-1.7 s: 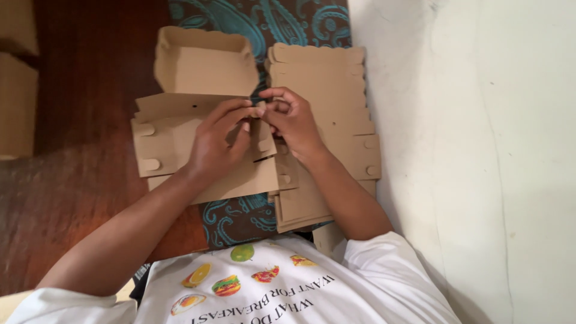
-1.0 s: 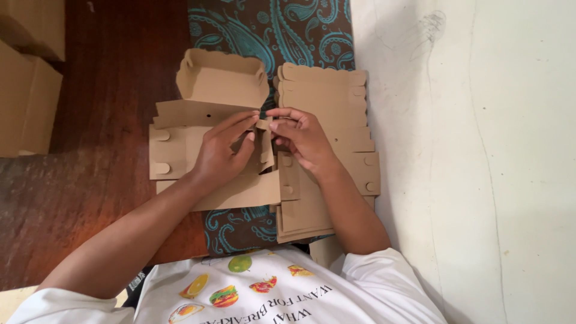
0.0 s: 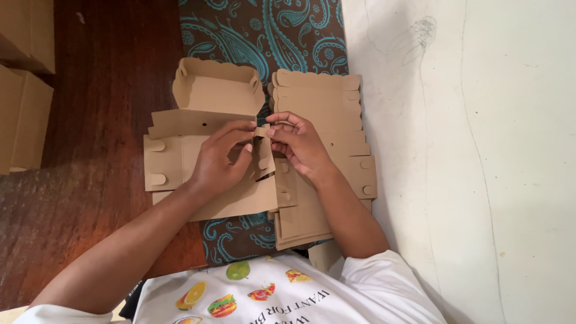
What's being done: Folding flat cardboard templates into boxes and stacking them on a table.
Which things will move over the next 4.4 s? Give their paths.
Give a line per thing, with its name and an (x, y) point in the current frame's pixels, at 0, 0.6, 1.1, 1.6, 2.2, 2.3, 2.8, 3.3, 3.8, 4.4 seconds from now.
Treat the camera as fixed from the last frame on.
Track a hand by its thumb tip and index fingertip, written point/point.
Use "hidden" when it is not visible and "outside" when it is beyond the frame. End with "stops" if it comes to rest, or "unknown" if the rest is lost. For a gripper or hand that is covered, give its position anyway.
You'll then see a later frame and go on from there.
brown cardboard box with scalloped lid: (211, 130) (210, 130) (212, 131) (211, 131) (213, 130) (213, 130) (222, 131) (217, 126) (224, 122) (228, 124)
left hand: (250, 145)/(254, 133) (253, 142)/(250, 138) (254, 148)/(249, 151) (250, 143)/(252, 135) (256, 146)/(257, 138) (255, 147)/(256, 138) (180, 130)/(153, 88) (186, 134)/(172, 123) (189, 132)/(179, 133) (172, 134)/(174, 124)
right hand: (269, 132)/(269, 118) (266, 134)/(265, 119) (265, 137)/(262, 121) (267, 135)/(266, 125) (258, 137)/(260, 129) (254, 141)/(259, 129) (267, 131)/(266, 119) (213, 153)/(203, 119) (193, 160)/(178, 112) (203, 138)/(190, 126)

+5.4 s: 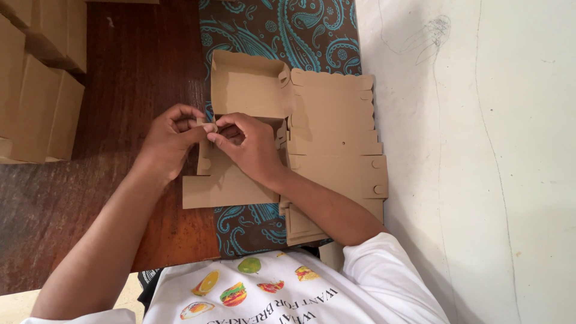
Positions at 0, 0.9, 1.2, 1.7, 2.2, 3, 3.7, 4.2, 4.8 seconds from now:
brown cardboard box with scalloped lid: (245, 122) (246, 123) (248, 123) (247, 122) (248, 123) (246, 126) (225, 88) (225, 91) (223, 85)
left hand: (211, 130)/(203, 114) (213, 130)/(204, 118) (215, 131)/(207, 119) (210, 124)/(202, 115) (208, 121)/(208, 112) (210, 133)/(207, 142) (198, 85)/(178, 96) (276, 142)/(266, 138) (265, 112)/(259, 124)
right hand: (212, 136)/(218, 126) (219, 133)/(217, 119) (220, 133)/(221, 123) (219, 130)/(218, 123) (216, 131)/(218, 122) (222, 142)/(215, 136) (278, 103)/(270, 91) (274, 105)/(273, 91) (272, 109)/(269, 87)

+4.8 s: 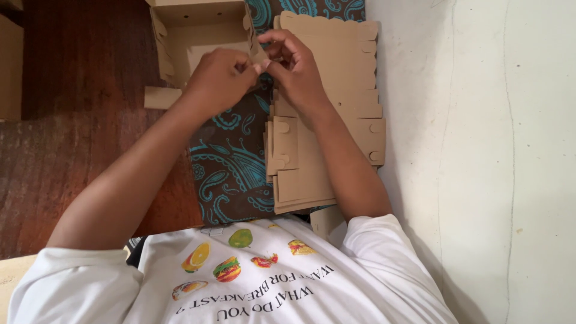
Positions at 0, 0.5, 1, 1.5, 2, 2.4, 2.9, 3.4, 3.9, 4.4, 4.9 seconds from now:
brown cardboard box with scalloped lid: (205, 34) (206, 29) (215, 26) (216, 28) (217, 28) (220, 28) (221, 27) (224, 27) (228, 29) (231, 26) (231, 24)
left hand: (256, 70)/(249, 84) (254, 66)/(252, 50) (253, 73)/(261, 45) (254, 77)/(264, 49) (255, 78)/(267, 50) (255, 78)/(266, 47) (257, 80)/(268, 50) (260, 83)/(272, 58) (261, 83)/(269, 60) (263, 87)/(269, 76) (267, 88)/(277, 75)
right hand: (264, 67)/(260, 39) (267, 69)/(260, 44) (272, 64)/(267, 42) (273, 65)/(269, 45) (275, 65)/(268, 49) (274, 63)/(267, 47) (273, 62)/(268, 57) (275, 63)/(275, 49) (288, 61)/(287, 51) (284, 66)/(288, 56) (279, 68)/(284, 63)

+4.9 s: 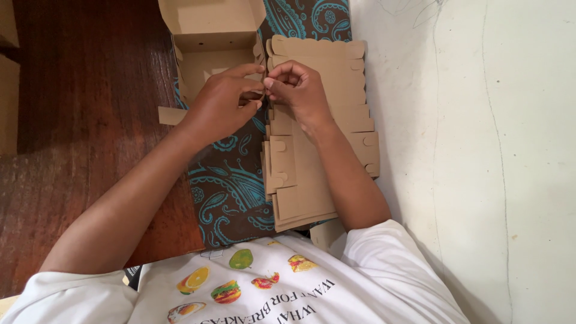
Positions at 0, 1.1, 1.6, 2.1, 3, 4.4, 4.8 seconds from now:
brown cardboard box with scalloped lid: (217, 47) (215, 44) (217, 46) (218, 42) (218, 44) (224, 55) (222, 63)
left hand: (255, 104)/(264, 91) (203, 114)/(191, 126) (188, 104)/(187, 114) (197, 106)/(193, 108) (202, 107)/(199, 107) (197, 102)/(191, 114) (185, 106)/(177, 117)
right hand: (266, 84)/(270, 79) (204, 134)/(208, 110) (220, 125)/(230, 136) (218, 113)/(224, 101) (211, 107)/(209, 98) (213, 101)/(198, 99) (269, 34)/(268, 29)

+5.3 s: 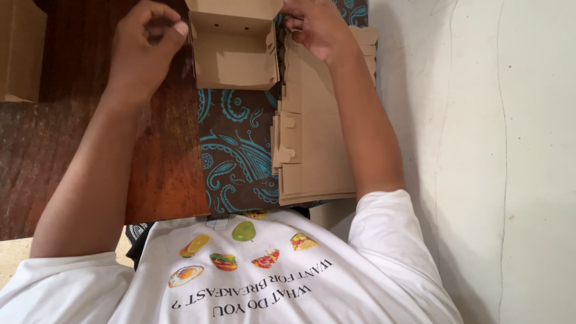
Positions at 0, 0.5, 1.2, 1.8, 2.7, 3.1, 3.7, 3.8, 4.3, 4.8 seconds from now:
left hand: (179, 32)/(176, 21) (169, 14)/(169, 5) (195, 67)/(191, 15) (192, 64)/(199, 30) (188, 68)/(193, 30) (191, 64)/(190, 25) (197, 62)/(192, 24) (197, 62)/(192, 24) (201, 67)/(194, 25) (200, 59)/(193, 17)
right hand: (287, 2)/(284, 4) (275, 26)/outside (265, 63)/(263, 31) (274, 65)/(266, 44) (275, 67)/(272, 33) (270, 62)/(275, 35) (275, 54)/(277, 43) (275, 54)/(276, 44) (272, 63)/(273, 54) (268, 61)/(269, 57)

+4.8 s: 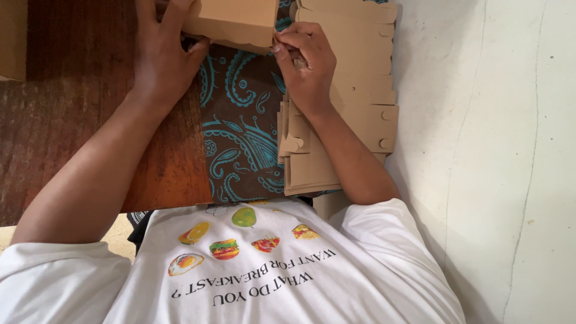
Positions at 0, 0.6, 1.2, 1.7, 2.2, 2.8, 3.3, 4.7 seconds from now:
brown cardboard box with scalloped lid: (230, 16) (231, 15) (237, 14) (233, 14) (229, 12) (231, 12) (236, 16) (237, 7)
left hand: (202, 39)/outside (209, 38)/outside (217, 38)/(210, 2) (209, 39)/outside (219, 38)/(217, 2) (219, 39)/(231, 4) (215, 39)/outside (218, 65)/(209, 3)
right hand: (277, 46)/(279, 42) (273, 54)/(275, 36) (279, 43)/(296, 33) (274, 46)/(285, 27) (271, 43)/(286, 19) (270, 42)/(292, 12) (281, 40)/(284, 6) (273, 50)/(280, 18)

